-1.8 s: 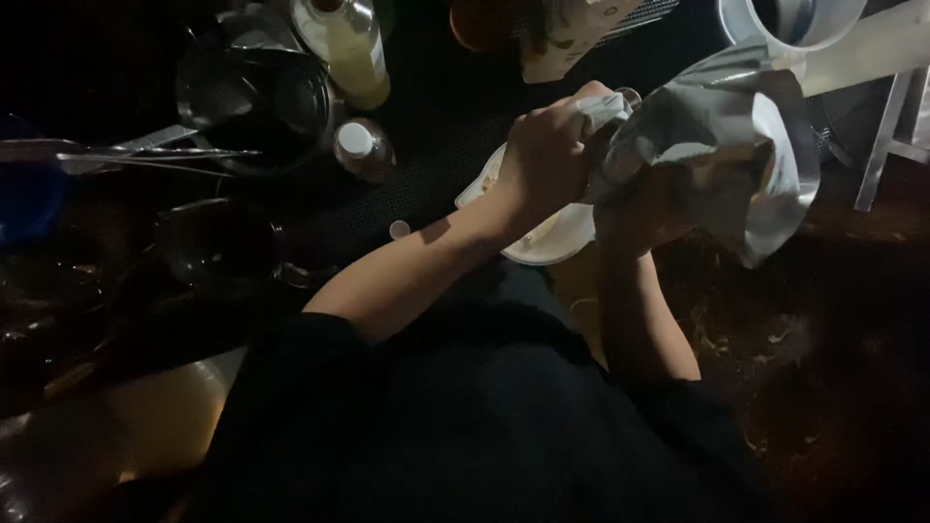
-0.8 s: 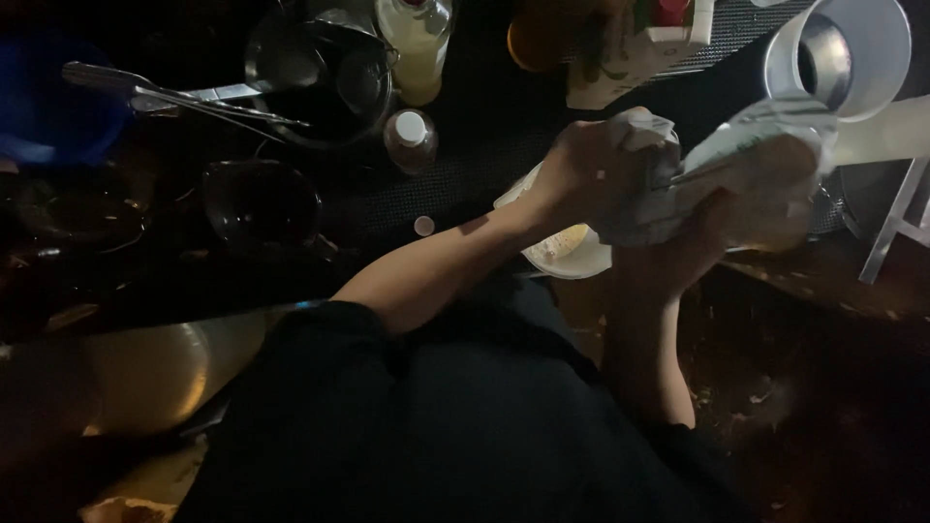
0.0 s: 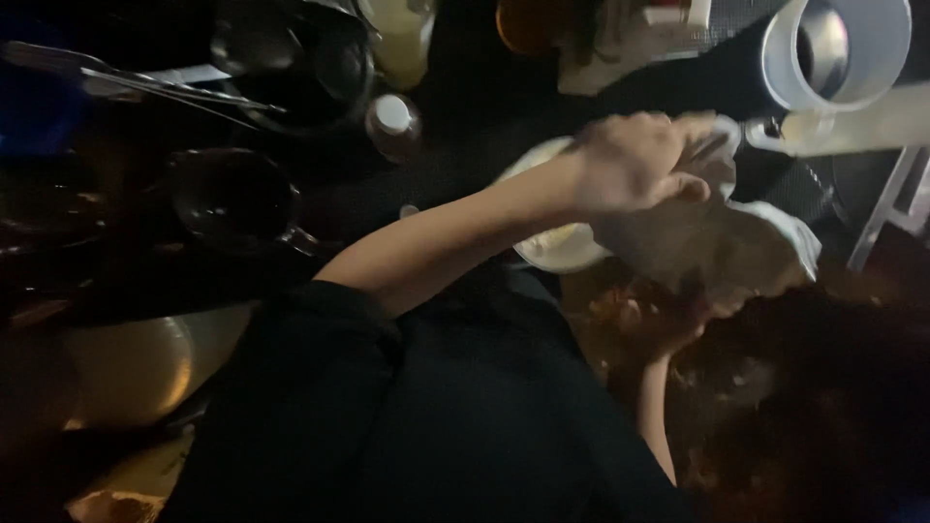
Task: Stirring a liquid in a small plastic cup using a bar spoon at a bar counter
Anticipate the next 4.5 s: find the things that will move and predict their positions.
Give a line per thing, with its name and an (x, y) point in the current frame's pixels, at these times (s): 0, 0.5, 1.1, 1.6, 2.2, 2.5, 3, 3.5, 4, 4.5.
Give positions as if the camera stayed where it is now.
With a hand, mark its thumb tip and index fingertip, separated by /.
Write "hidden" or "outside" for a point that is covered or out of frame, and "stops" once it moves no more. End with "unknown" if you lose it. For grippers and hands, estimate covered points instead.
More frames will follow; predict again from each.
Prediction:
crumpled white spouted pouch: (712, 232) (705, 187) (698, 193) (716, 189) (712, 196) (691, 204) (706, 218) (734, 245) (733, 274) (703, 220)
small white screw cap: (410, 212) (410, 212) (432, 227) (591, 173) (659, 206) (608, 206) (650, 212) (679, 235) (726, 263) (620, 241)
left hand: (703, 184)/(695, 143) (431, 246)/(434, 227) (452, 229)/(440, 217) (566, 185)/(557, 172) (650, 230)/(658, 183) (637, 239)/(596, 188) (645, 239)/(658, 205) (676, 263)/(648, 238) (703, 280)/(708, 260) (642, 250)/(672, 234)
right hand: (650, 261)/(646, 279) (694, 263)/(685, 253) (679, 266)/(671, 262) (690, 260)/(679, 256) (681, 269)/(675, 264) (675, 277)/(666, 264) (682, 289)/(677, 283) (702, 313)/(691, 329) (693, 327)/(685, 339) (729, 257)/(723, 263)

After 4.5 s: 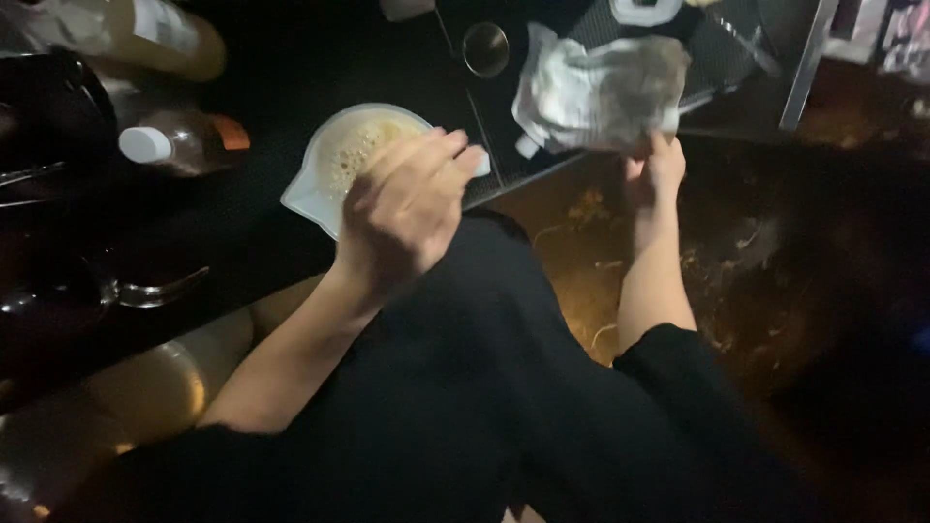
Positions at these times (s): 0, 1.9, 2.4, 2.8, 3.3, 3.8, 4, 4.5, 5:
crumpled white spouted pouch: (603, 93) (587, 72) stops
small plastic measuring cup of orange mix: (363, 164) (383, 100) (384, 98) (395, 116) (360, 122) (381, 117) stops
long metal bar spoon: hidden hidden hidden hidden (412, 88) (422, 119) (409, 112) (421, 127) (410, 123)
left hand: (463, 184)/(480, 157) (338, 145)/(294, 81) (333, 137)/(308, 70) (343, 160)/(293, 84) (353, 147)/(234, 68) (361, 111)/(276, 52) (347, 111)/(275, 54) (341, 122)/(257, 64) (304, 127)/(220, 85)

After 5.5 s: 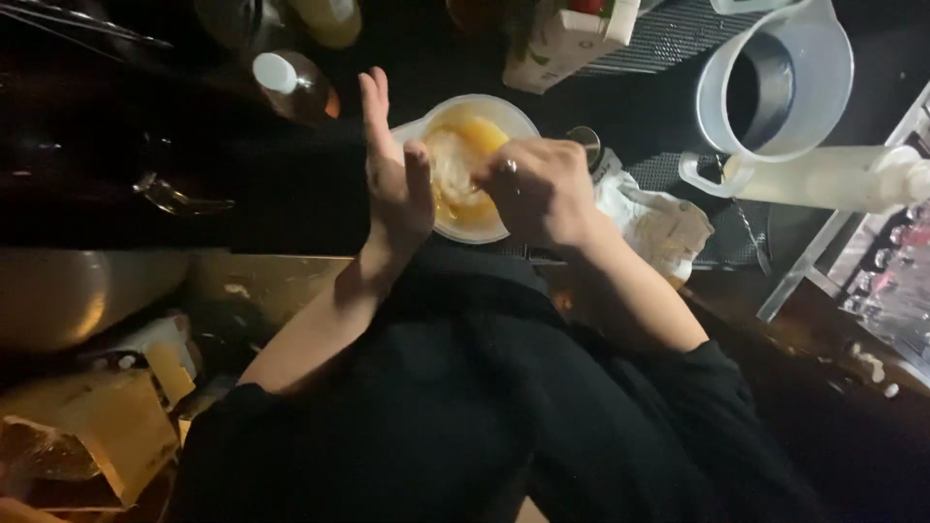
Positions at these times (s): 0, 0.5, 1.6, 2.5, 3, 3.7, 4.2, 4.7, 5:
long metal bar spoon: (496, 170) (499, 180) (475, 201) (487, 201) (479, 200) (476, 200) (479, 197) (495, 199) (480, 208)
left hand: (413, 157)/(362, 81) (411, 147)/(367, 81) (408, 138)/(373, 85) stops
right hand: (477, 163)/(502, 186) (472, 175)/(469, 187) (468, 196)/(472, 208) (471, 189)/(467, 193) (489, 184)/(478, 189) (474, 184)/(478, 206) (474, 188)/(477, 203) (480, 192)/(474, 205) (479, 194)/(471, 201)

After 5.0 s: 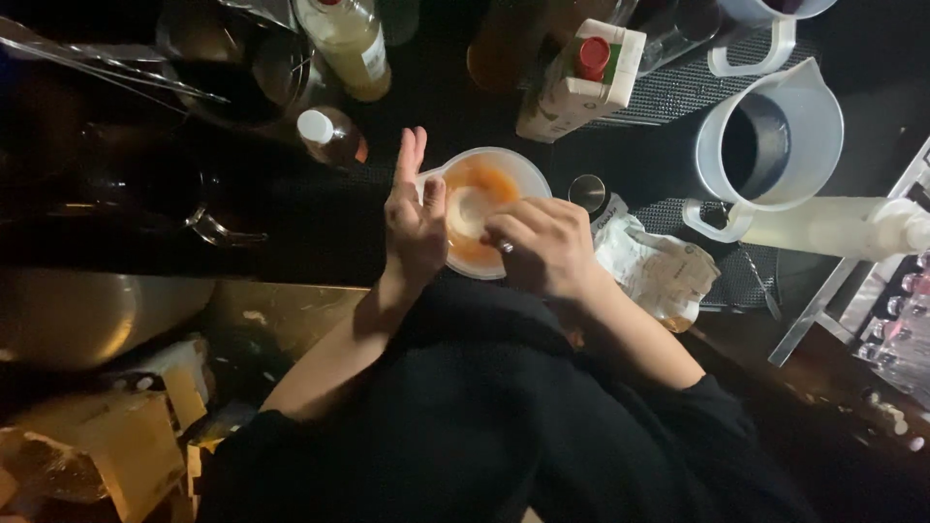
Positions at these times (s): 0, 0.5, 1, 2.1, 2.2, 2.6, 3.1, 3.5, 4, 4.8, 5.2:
long metal bar spoon: (494, 243) (489, 248) (484, 259) (490, 240) (499, 235) (498, 241) (511, 235) (501, 227) (491, 237) stops
right hand: (493, 230)/(486, 236) (491, 238)/(493, 246) (483, 254)/(484, 267) (495, 236)/(488, 245) (500, 229)/(495, 240) (495, 236)/(484, 246) (496, 224)/(484, 237) (496, 223)/(498, 233) (466, 236)/(473, 240) (497, 230)/(486, 227) (480, 235)/(481, 243)

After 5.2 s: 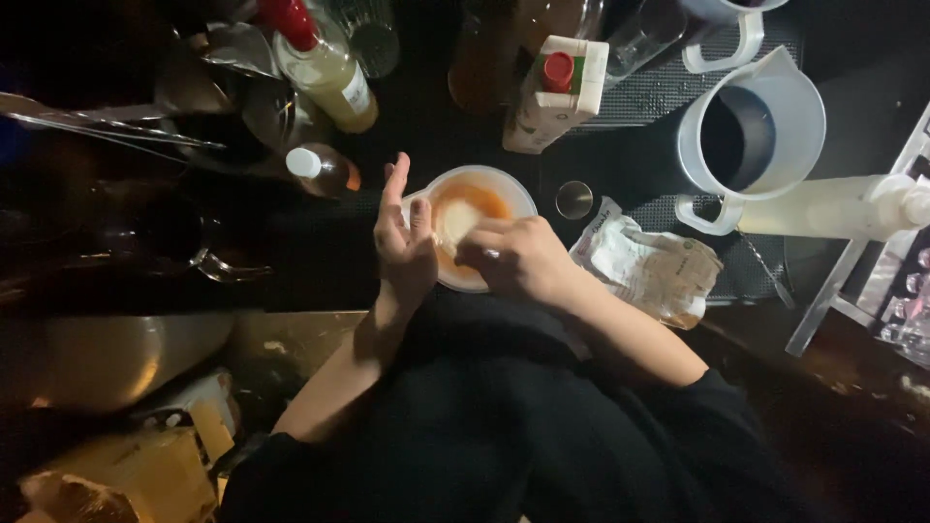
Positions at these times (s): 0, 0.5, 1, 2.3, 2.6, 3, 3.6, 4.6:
long metal bar spoon: (478, 253) (481, 252) (481, 254) (473, 246) (479, 258) (476, 243) (474, 257) (498, 236)
left hand: (414, 196)/(401, 158) (413, 201)/(399, 160) (415, 201)/(400, 161) (412, 199)/(398, 160) (416, 200)/(403, 159) (413, 199)/(399, 159) (411, 199)/(388, 159) (420, 199)/(377, 158)
right hand: (467, 252)/(468, 260) (468, 244)/(468, 256) (465, 246)/(466, 254) (477, 252)/(464, 248) (465, 253)/(470, 264) (480, 239)/(477, 244) (468, 263)/(469, 268) (470, 229)/(476, 230)

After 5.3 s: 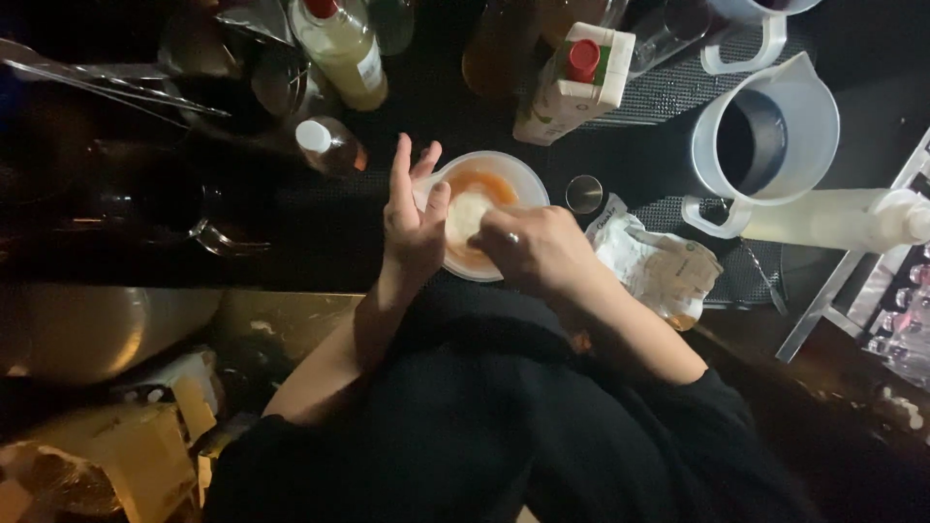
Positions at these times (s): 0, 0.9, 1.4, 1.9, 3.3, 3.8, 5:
right hand: (483, 236)/(490, 244) (485, 215)/(503, 224) (484, 214)/(499, 219) (470, 236)/(477, 233) (487, 222)/(498, 220) (478, 224)/(486, 228) (460, 220)/(470, 225)

